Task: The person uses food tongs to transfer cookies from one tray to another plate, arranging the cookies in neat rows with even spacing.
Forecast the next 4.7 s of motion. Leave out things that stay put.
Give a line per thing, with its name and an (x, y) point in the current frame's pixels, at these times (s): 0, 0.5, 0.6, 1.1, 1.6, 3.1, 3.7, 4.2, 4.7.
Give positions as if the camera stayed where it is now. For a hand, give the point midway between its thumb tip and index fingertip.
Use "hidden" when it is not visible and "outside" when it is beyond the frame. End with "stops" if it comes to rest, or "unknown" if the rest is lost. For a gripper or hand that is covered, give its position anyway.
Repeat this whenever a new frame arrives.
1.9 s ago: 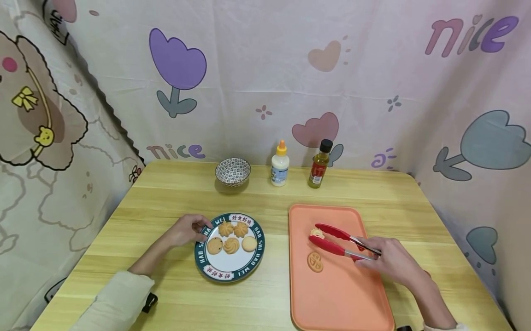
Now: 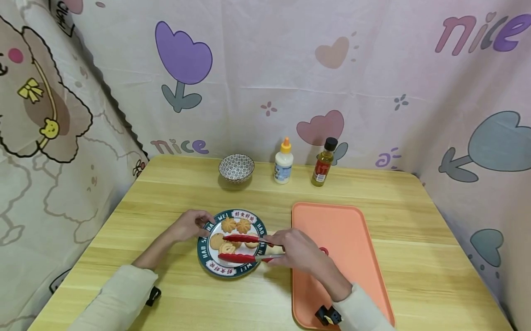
red and steel food tongs: (260, 249) (258, 255) (258, 255) (279, 252) (311, 249) (356, 267) (348, 258) (329, 242) (300, 240)
pretzel-shaped cookie: (318, 261) (318, 261) (318, 261) (318, 261) (318, 261) (318, 257) (311, 246) (292, 234) (264, 235)
right hand: (260, 254) (256, 259) (257, 259) (278, 257) (311, 255) (356, 275) (349, 264) (329, 248) (299, 245)

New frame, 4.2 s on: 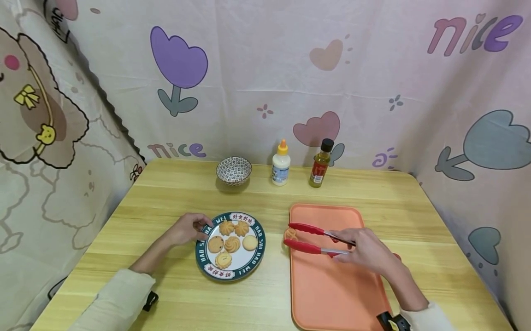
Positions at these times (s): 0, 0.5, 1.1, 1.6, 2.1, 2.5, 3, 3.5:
red and steel food tongs: (327, 243) (297, 241) (277, 253) (278, 254) (309, 240) (338, 232) (373, 227) (390, 232)
pretzel-shaped cookie: (290, 235) (262, 236) (243, 251) (240, 256) stops
right hand: (327, 249) (297, 246) (277, 258) (278, 258) (309, 249) (337, 239) (368, 233) (385, 239)

